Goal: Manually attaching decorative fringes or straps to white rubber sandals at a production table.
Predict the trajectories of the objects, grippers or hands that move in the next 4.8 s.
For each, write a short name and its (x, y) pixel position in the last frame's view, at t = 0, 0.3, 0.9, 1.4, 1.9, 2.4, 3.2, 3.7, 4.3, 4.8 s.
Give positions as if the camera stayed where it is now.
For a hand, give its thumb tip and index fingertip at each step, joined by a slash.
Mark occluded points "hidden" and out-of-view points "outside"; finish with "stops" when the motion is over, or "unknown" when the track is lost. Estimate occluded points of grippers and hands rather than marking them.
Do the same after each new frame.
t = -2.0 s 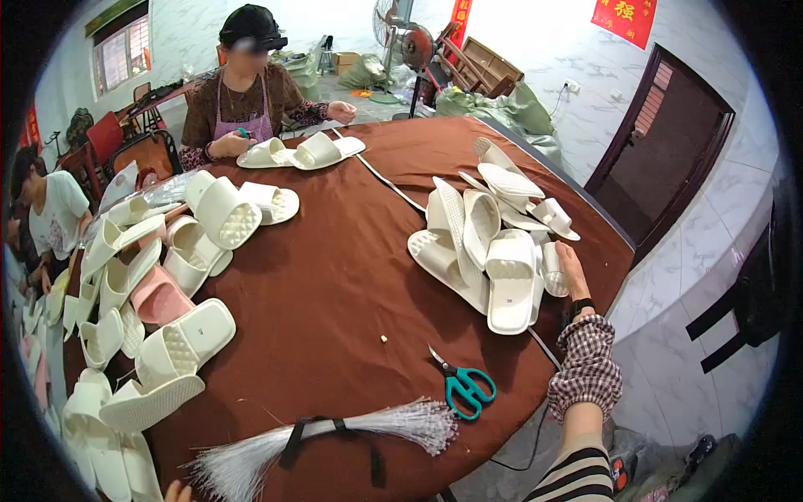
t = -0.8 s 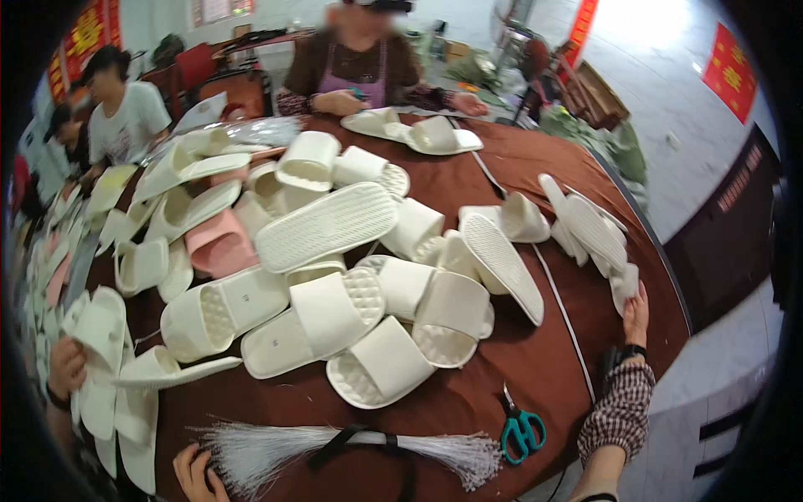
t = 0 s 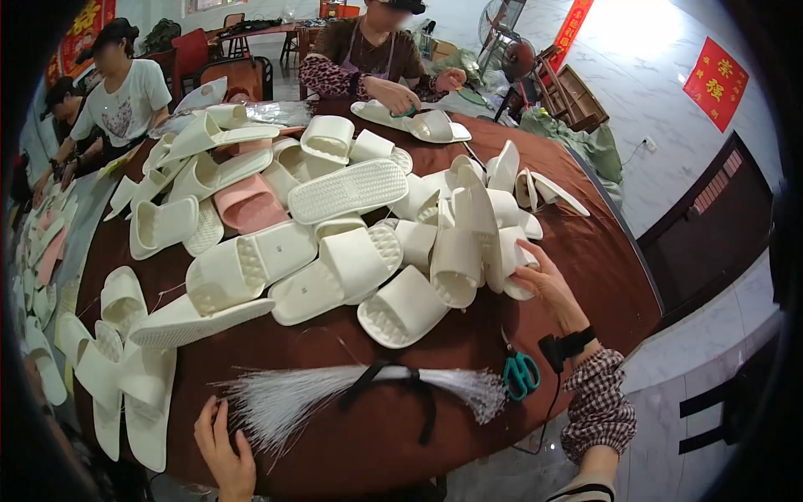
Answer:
white slide sandal: (474, 207) (474, 207) (519, 205) (526, 360) (417, 463) (306, 457) (293, 434) (287, 443) (286, 435) (289, 436)
white slide sandal with size sticker: (508, 257) (500, 274) (490, 280) (453, 437) outside outside (377, 461) (351, 440) stops
bundle of white plastic ties: (364, 380) (364, 380) (364, 380) (364, 380) (364, 380) (364, 380) (364, 380) (364, 380) (364, 380) (401, 386)
left hand: (238, 433)/(225, 407) (243, 439)/(234, 412) (254, 439)/(242, 416) (310, 486)/(285, 461) (294, 499)/(198, 488) (265, 485)/(253, 473) (272, 465)/(271, 442) (290, 481)/(264, 448) (290, 468)/(268, 438) (291, 466)/(270, 436)
right hand: (521, 264)/(520, 245) (497, 274)/(491, 236) (537, 218)/(541, 187) (553, 426)/(575, 376) (515, 488)/(438, 457) (446, 421)/(363, 418) (414, 450)/(414, 415) (468, 427)/(473, 414) (549, 416)/(539, 417) (595, 457)/(598, 451)

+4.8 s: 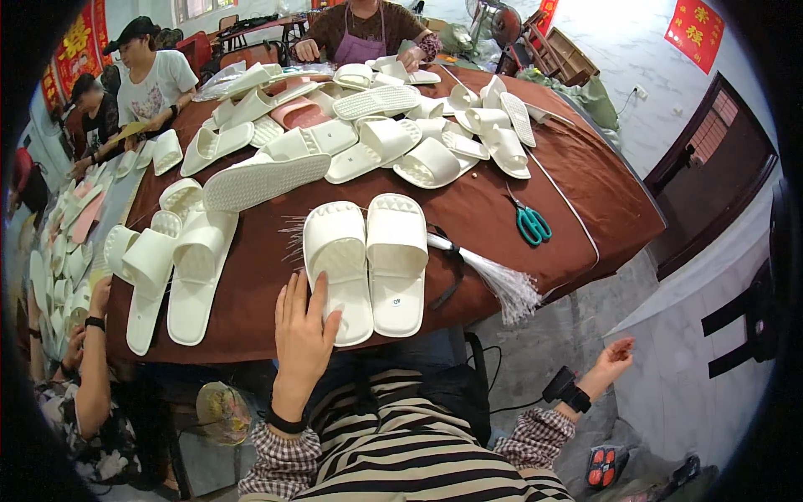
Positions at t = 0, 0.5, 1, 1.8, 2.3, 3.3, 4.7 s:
white slide sandal: (339, 271) (318, 276) (318, 276) (318, 276) (318, 276) (311, 274) (328, 290)
white slide sandal with size sticker: (397, 264) (397, 264) (397, 264) (397, 264) (397, 264) (372, 242) (391, 288)
bundle of white plastic ties: (433, 242) (443, 244) (447, 245) (403, 213) stops
thin clear plastic tie: (571, 326) (580, 332) (575, 312) (526, 342) (464, 372) hidden (358, 205)
left hand: (338, 313)/(320, 277) (343, 301)/(343, 265) (466, 262)/(470, 257) (505, 322)/(533, 274) (421, 383)/(427, 369) (346, 311)/(342, 308) (359, 289)/(355, 284)
right hand: (627, 349)/(628, 342) (653, 343)/(646, 338) (642, 336)/(632, 339) (620, 330)/(607, 327) (639, 334)/(638, 316) (366, 269)/(366, 236) (404, 204)/(401, 199)

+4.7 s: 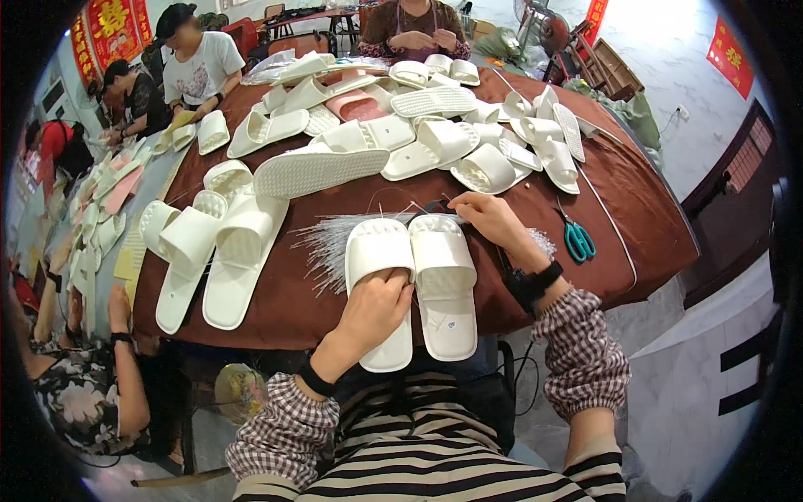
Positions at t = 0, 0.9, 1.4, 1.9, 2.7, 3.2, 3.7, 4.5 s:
thin clear plastic tie: (414, 205) (371, 203) (386, 189) (396, 191) (386, 190) (385, 190) hidden hidden
left hand: (409, 289)/(404, 283) (409, 289)/(404, 283) (396, 294)/(394, 278) (395, 222)/(403, 209) (402, 224)/(401, 223) (406, 228)/(404, 225) (404, 229)/(405, 227) (403, 279)/(407, 254)
right hand: (458, 208)/(455, 203) (384, 214)/(376, 209) (409, 228)/(397, 211) (415, 230)/(410, 208) (425, 220)/(423, 214) (422, 217)/(416, 216) (419, 222)/(421, 219) (429, 210)/(431, 211)

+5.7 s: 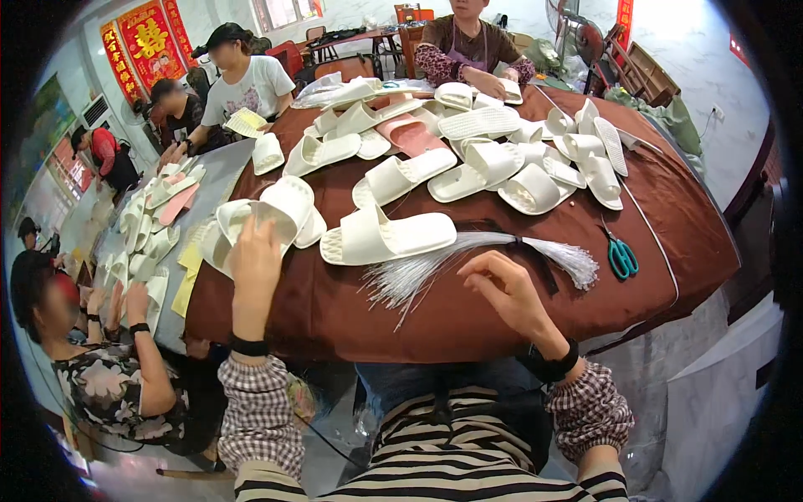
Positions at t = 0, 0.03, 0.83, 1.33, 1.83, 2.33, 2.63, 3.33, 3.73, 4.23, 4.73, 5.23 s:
white slide sandal: (386, 236) (386, 236) (415, 220) (399, 260) (426, 270) (425, 269) (426, 270) stops
white slide sandal with size sticker: (403, 176) (403, 176) (403, 177) (456, 203) (485, 252) stops
thin clear plastic tie: hidden hidden hidden hidden hidden hidden hidden hidden (590, 321) (494, 401) (477, 356) (469, 356)
left hand: (273, 235)/(270, 223) (285, 233)/(281, 221) (400, 200)/(395, 184) (388, 193)/(401, 179) (434, 265)/(467, 240) (440, 269)/(468, 245) (444, 268)/(465, 247) (445, 270)/(475, 252) (534, 403)/(554, 362) (491, 407)/(487, 400) (442, 372)/(433, 373) (435, 361)/(429, 363)
right hand: (472, 279)/(465, 272) (471, 283)/(465, 276) (468, 297)/(463, 292) (504, 286)/(497, 282) (574, 281)/(574, 273) (552, 265)/(556, 262) (616, 262)/(614, 268) (719, 359)/(718, 349) (600, 383)/(605, 389) (695, 355)/(687, 362) (591, 302)/(596, 282) (514, 376)/(506, 370)

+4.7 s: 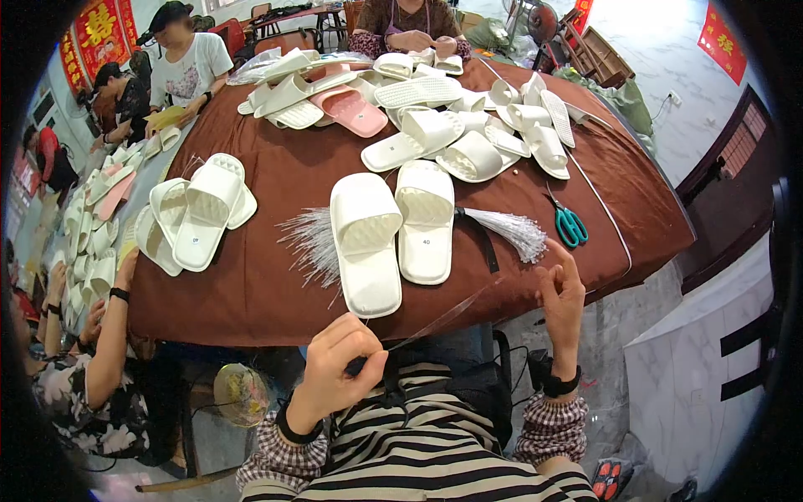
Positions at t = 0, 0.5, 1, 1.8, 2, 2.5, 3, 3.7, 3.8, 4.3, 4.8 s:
white slide sandal: (366, 243) (366, 243) (366, 243) (366, 243) (366, 243) (367, 240) (366, 251) (367, 297) stops
white slide sandal with size sticker: (425, 221) (425, 221) (425, 221) (425, 221) (425, 221) (426, 220) (431, 214) (436, 277) (436, 278) (434, 276) (436, 285)
thin clear plastic tie: (420, 333) (413, 332) (416, 310) (425, 298) (410, 281) hidden hidden (377, 196) (373, 197) stops
left hand: (385, 352)/(375, 354) (377, 341)/(369, 343) (371, 314)/(362, 318) (378, 281)/(372, 281) (380, 274)/(375, 271) (395, 253)/(377, 226) (414, 255)/(390, 233) (424, 309)/(396, 264) (422, 297)/(394, 255) (421, 285)/(394, 259) (420, 284)/(388, 242)
right hand: (540, 270)/(545, 250) (464, 351)/(454, 346) (489, 343)/(485, 329) (468, 291)/(456, 273) (453, 272)/(440, 257) (421, 227)/(416, 206) (416, 236)/(412, 204) (435, 295)/(415, 254) (436, 293)/(415, 254) (445, 298)/(424, 264) (454, 206)/(445, 199)

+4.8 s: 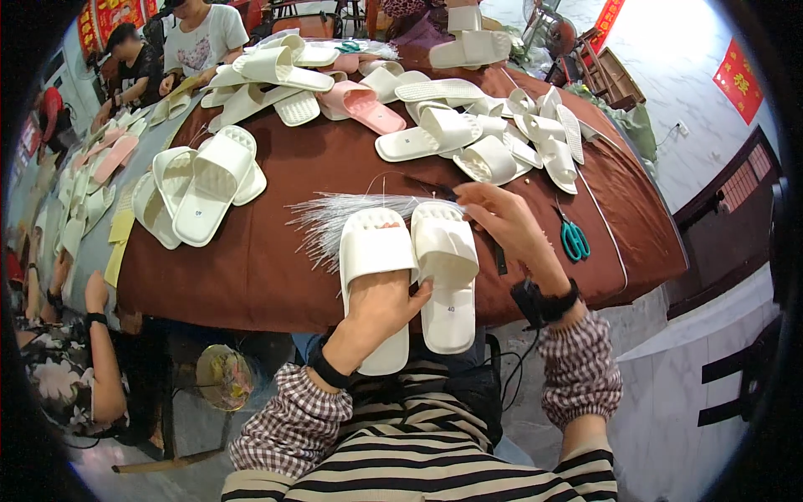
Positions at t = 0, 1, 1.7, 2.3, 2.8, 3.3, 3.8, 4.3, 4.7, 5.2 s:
thin clear plastic tie: (386, 187) (381, 175) (391, 174) stops
left hand: (428, 281)/(401, 236) (429, 281)/(402, 238) (393, 309)/(393, 272) (413, 224)/(419, 206) (412, 221)/(412, 217) (412, 227)/(412, 226) (411, 227)/(411, 227) (412, 227)/(413, 225) (412, 225)/(411, 223) (410, 332)/(416, 301)
right hand: (471, 207)/(462, 199) (413, 193)/(403, 188) (423, 217)/(419, 214) (425, 226)/(428, 205) (430, 225)/(429, 202) (431, 223)/(429, 201) (429, 224)/(427, 202) (429, 226)/(428, 206) (425, 225)/(426, 207) (425, 226)/(425, 214)

